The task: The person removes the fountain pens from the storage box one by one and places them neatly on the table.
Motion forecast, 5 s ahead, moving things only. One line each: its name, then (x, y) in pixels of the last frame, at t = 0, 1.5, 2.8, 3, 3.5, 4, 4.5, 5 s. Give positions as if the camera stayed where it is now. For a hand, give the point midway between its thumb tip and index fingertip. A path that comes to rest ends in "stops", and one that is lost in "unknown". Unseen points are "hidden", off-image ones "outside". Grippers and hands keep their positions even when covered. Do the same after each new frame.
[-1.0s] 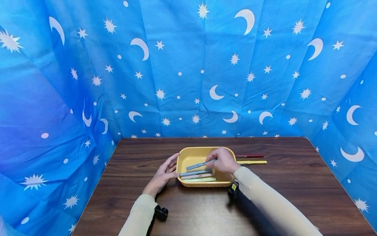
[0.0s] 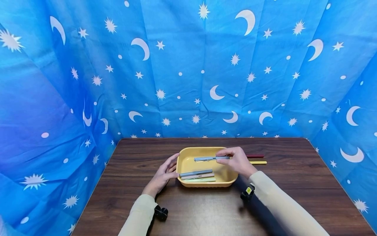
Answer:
blue fountain pen: (212, 159) (251, 157) (257, 168) stops
right hand: (207, 157) (241, 157) (249, 167) stops

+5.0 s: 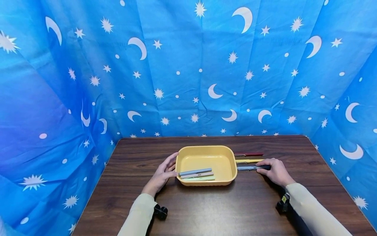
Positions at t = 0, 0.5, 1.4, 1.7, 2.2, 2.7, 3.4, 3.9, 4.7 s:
right hand: (247, 166) (248, 165) (242, 148) (235, 146) (223, 147) (207, 147) (191, 154) (190, 164) (192, 171)

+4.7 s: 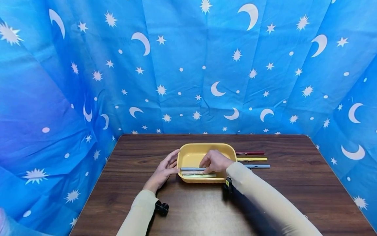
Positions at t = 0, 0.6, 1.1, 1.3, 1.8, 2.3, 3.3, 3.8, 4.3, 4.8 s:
light blue fountain pen: (197, 169) (199, 168) (200, 166) (200, 165) (202, 162) (207, 158) (241, 153) (258, 160) (259, 169) (258, 174)
right hand: (193, 168) (195, 168) (195, 165) (196, 163) (198, 160) (204, 156) (238, 153) (255, 160) (256, 168) (253, 172)

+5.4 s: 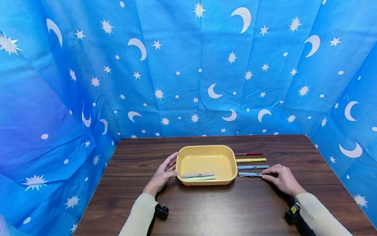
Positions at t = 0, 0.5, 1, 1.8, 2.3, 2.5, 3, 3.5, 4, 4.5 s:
light blue fountain pen: (256, 174) (255, 175) (255, 174) (254, 174) (253, 175) (242, 177) stops
right hand: (252, 173) (252, 173) (252, 173) (252, 172) (251, 170) (251, 168) (243, 160) (222, 152) (200, 151) (193, 160)

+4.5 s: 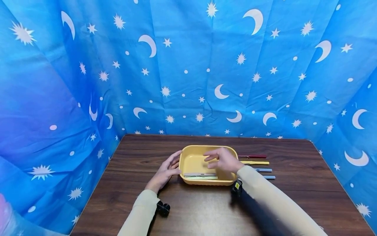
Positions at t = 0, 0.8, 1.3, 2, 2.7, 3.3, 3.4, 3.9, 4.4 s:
pale pink fountain pen: (200, 174) (200, 174) (200, 174) (201, 171) (206, 165) (214, 159) (217, 158) (230, 158) (240, 160)
right hand: (197, 160) (196, 170) (197, 171) (198, 169) (202, 163) (212, 158) (214, 157) (226, 158) (237, 160)

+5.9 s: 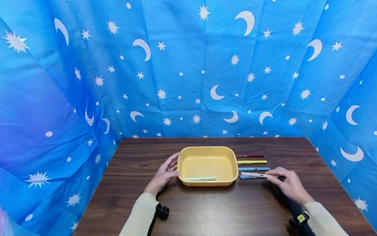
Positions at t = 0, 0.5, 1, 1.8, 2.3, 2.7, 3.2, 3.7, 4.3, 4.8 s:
pale pink fountain pen: (259, 175) (262, 180) (261, 183) (261, 184) (260, 184) (260, 183) stops
right hand: (256, 174) (257, 179) (256, 181) (256, 182) (256, 181) (256, 181) (259, 174) (249, 160) (220, 152) (203, 154)

